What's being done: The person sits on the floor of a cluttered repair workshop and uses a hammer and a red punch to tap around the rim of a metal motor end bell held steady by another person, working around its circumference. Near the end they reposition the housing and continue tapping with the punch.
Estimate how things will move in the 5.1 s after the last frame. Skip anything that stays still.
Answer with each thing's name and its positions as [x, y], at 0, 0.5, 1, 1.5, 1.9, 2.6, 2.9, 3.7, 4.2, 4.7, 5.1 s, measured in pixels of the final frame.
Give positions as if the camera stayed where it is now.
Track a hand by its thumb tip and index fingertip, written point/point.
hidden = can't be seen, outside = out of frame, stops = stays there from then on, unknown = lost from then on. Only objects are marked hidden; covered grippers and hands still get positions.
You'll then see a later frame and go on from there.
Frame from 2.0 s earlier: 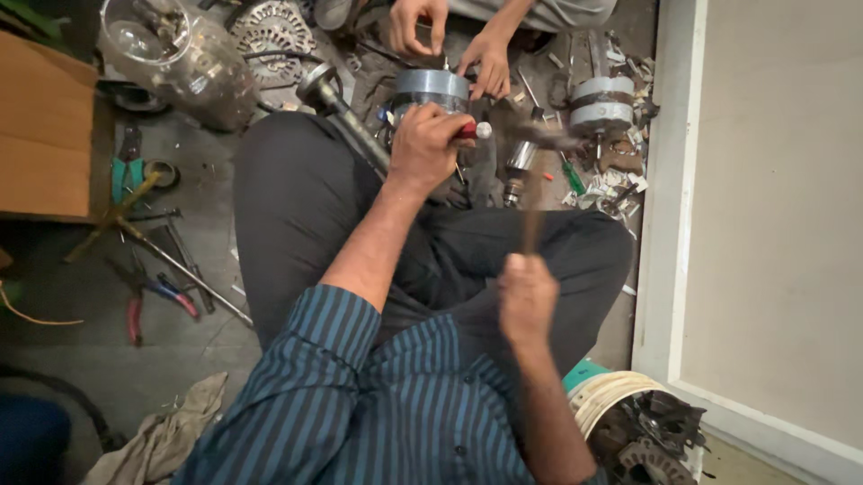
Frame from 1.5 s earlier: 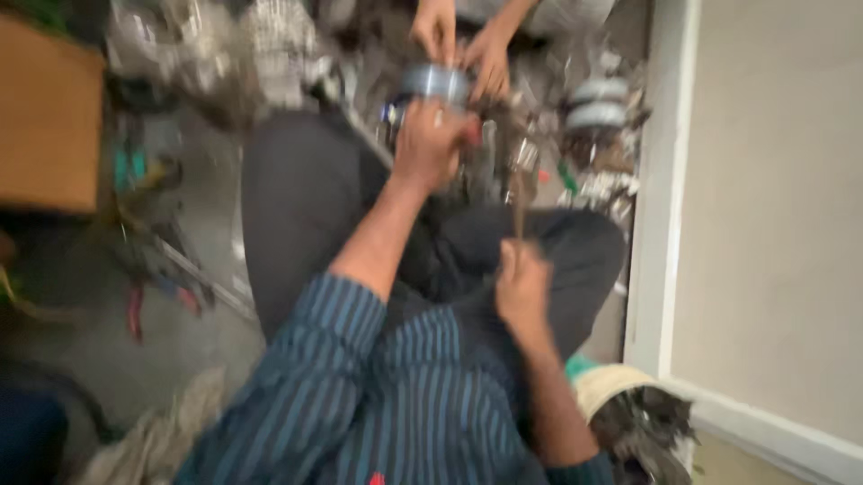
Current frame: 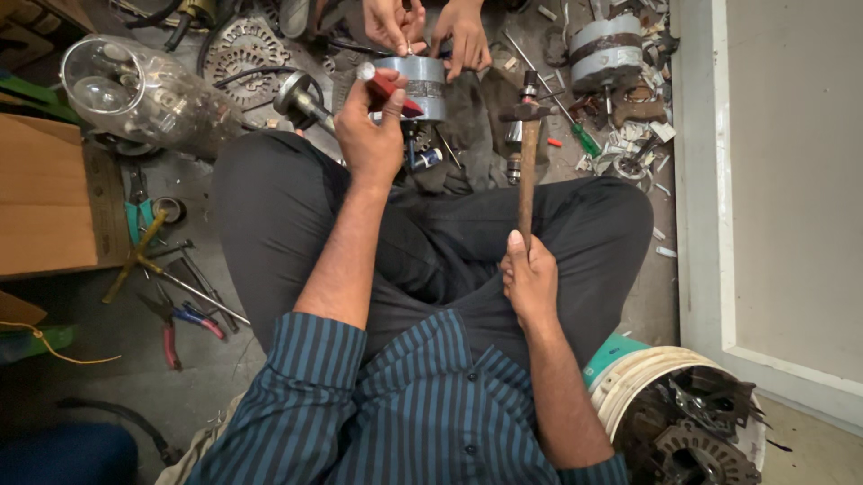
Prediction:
wooden-handled hammer: [527, 175] [521, 176] [518, 170] [517, 172] [514, 172] [513, 173] [513, 172] [501, 149] [511, 153] [523, 157] [535, 162]
red metal punch: [391, 92] [371, 104] [397, 102] [404, 95] [415, 108] [402, 101] [394, 94] [416, 106] [401, 94] [375, 106] [397, 113]
left hand: [402, 91]/[391, 78] [341, 78]/[358, 68] [387, 81]/[389, 73] [420, 100]/[415, 86] [435, 118]/[420, 94] [428, 110]/[409, 88] [420, 99]/[401, 81] [434, 113]/[422, 96] [419, 101]/[411, 89] [351, 60]/[379, 72] [376, 77]/[366, 61]
right hand: [515, 233]/[509, 256] [510, 234]/[505, 255] [509, 230]/[506, 253] [509, 233]/[505, 254] [506, 233]/[502, 255] [505, 235]/[502, 259] [507, 234]/[503, 257] [489, 187]/[487, 203] unknown

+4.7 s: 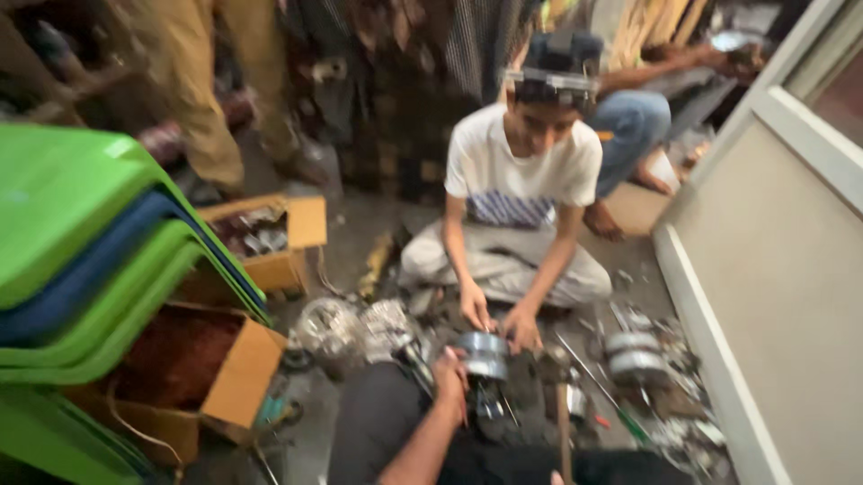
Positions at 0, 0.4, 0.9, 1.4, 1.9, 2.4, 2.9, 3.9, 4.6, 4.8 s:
wooden-handled hammer: [575, 436] [583, 439] [580, 444] [600, 456] [599, 452] [589, 450] [588, 449] outside [605, 445] [586, 448]
red metal punch: [458, 373] [473, 381] [466, 377] [473, 351] [485, 374] [484, 381] [485, 381] [499, 379] [491, 370] [496, 378]
left hand: [449, 341]/[465, 352] [462, 355]/[458, 344] [459, 358]/[461, 352] [477, 356]/[477, 344] [489, 382]/[494, 367] [480, 383]/[492, 368] [484, 386]/[493, 372] [500, 387]/[502, 374] [492, 381]/[493, 364] [494, 386]/[497, 369]

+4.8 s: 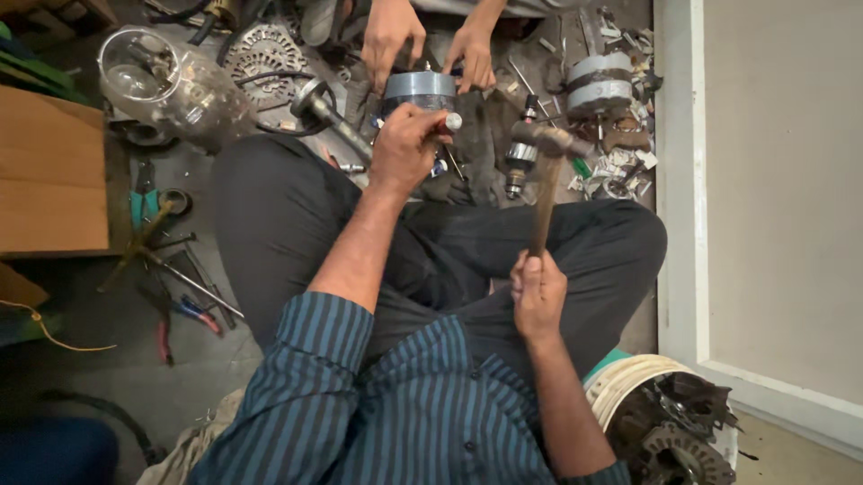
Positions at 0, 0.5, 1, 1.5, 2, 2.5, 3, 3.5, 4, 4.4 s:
wooden-handled hammer: [545, 197] [508, 194] [527, 187] [543, 181] [556, 181] [573, 194] [580, 244] [580, 189] [580, 142] [547, 157]
red metal punch: [444, 125] [444, 129] [453, 125] [438, 121] [425, 130] [435, 147] [445, 138] [451, 132] [437, 116] [451, 132]
left hand: [440, 136]/[446, 114] [444, 136]/[450, 114] [455, 136]/[456, 118] [437, 130]/[443, 110] [422, 135]/[441, 115] [433, 143]/[445, 130] [441, 139]/[447, 129] [443, 137]/[448, 125] [444, 128]/[438, 108] [445, 139]/[450, 123]
right hand: [531, 255]/[516, 263] [512, 253]/[500, 245] [812, 390]/[764, 355] [538, 236]/[527, 257] [543, 234]/[527, 253] [539, 247]/[528, 257] [556, 250]/[548, 247] [754, 370]/[699, 340] [595, 199]/[593, 216] [574, 205]/[579, 213]

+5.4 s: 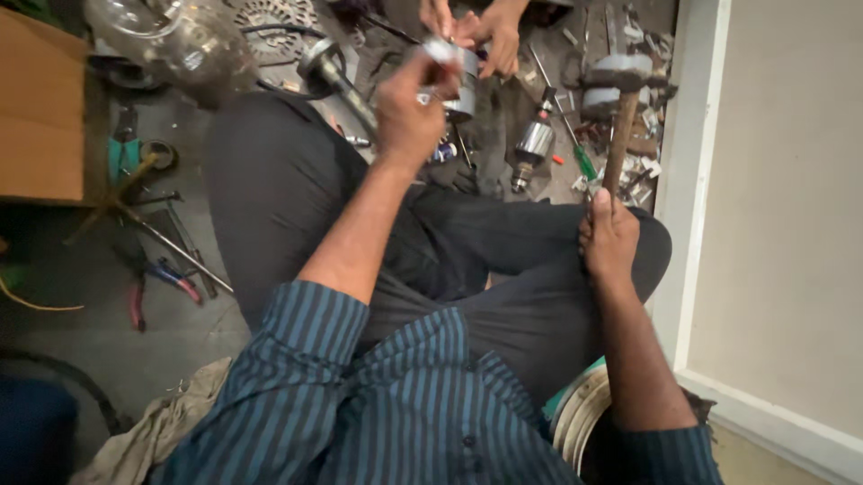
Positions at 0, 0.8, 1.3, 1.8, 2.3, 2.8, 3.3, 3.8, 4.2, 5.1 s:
wooden-handled hammer: [619, 141] [698, 157] [677, 151] [653, 150] [645, 140] [639, 144] [498, 193] [510, 190] [515, 182] hidden
red metal punch: [434, 70] [372, 95] [378, 96] [382, 94] [383, 95] [382, 92] [395, 86] [441, 95] [444, 114] [475, 118]
left hand: [450, 80]/[444, 67] [370, 53]/[376, 68] [381, 56]/[384, 72] [392, 61]/[394, 74] [395, 62]/[397, 74] [390, 59]/[392, 73] [382, 54]/[398, 49] [458, 110]/[452, 95] [455, 124]/[457, 107] [466, 128]/[479, 107]
right hand: [602, 193]/[591, 219] [641, 193]/[616, 212] [628, 189]/[608, 210] [614, 186]/[597, 206] [606, 185]/[592, 205] [606, 185]/[591, 204] [501, 223]/[486, 227] [503, 219]/[490, 224] [508, 225]/[492, 230] [753, 390]/[719, 361]

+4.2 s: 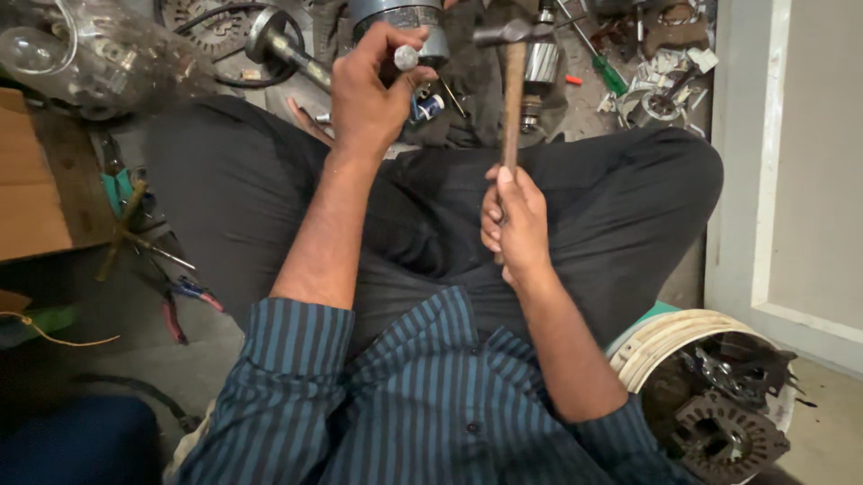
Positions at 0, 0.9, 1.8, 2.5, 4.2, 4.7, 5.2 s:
wooden-handled hammer: [511, 121] hidden [571, 153] [659, 306] [671, 122] [642, 98] [589, 79]
red metal punch: [405, 59] [444, 54] [474, 52] [464, 43] [373, 2] [319, 80] [379, 85]
left hand: [423, 68]/[416, 46] [438, 69]/[444, 39] [458, 57]/[469, 31] [461, 54]/[461, 32] [408, 14]/[393, 15] [260, 35]/[278, 56] [382, 50]/[393, 52]
right hand: [511, 175]/[495, 184] [831, 376]/[778, 334] [550, 224]/[542, 224] [648, 281]/[637, 268] [634, 197]/[600, 210] [643, 132]/[607, 159] [597, 139]/[587, 165]

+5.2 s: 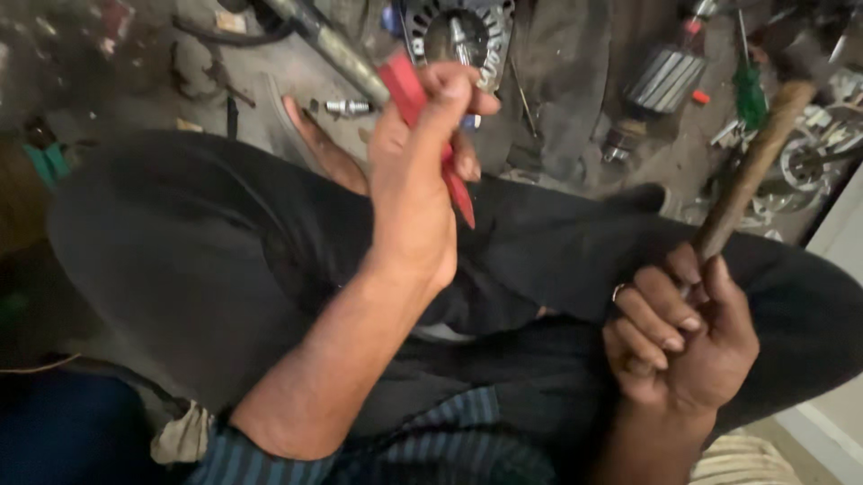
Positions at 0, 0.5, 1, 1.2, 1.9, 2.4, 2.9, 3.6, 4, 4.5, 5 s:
wooden-handled hammer: [750, 172] [729, 162] [720, 166] [724, 166] [752, 199] [748, 200] [750, 196] [798, 179] [788, 170] [818, 169] [776, 176]
red metal punch: [429, 135] [430, 120] [440, 91] [442, 83] [429, 114] [432, 110] [437, 105] [642, 301] [672, 284] [669, 246] [649, 251]
left hand: [444, 84]/[461, 77] [467, 83]/[472, 75] [485, 69]/[490, 69] [485, 65]/[490, 64] [461, 66]/[465, 62] [459, 65]/[462, 61] [470, 67]/[477, 64] outside/[664, 197] [667, 479]/[719, 274] [675, 139]/[700, 2] [535, 41]/outside
right hand: [722, 263]/[697, 304] [706, 256]/[685, 273] [699, 251]/[679, 265] [696, 251]/[676, 261] [715, 270]/[697, 278] [710, 266]/[694, 275] [710, 265]/[695, 275] [640, 297]/[646, 258] [651, 300]/[626, 231] [710, 259]/[673, 236] [695, 258]/[644, 238]

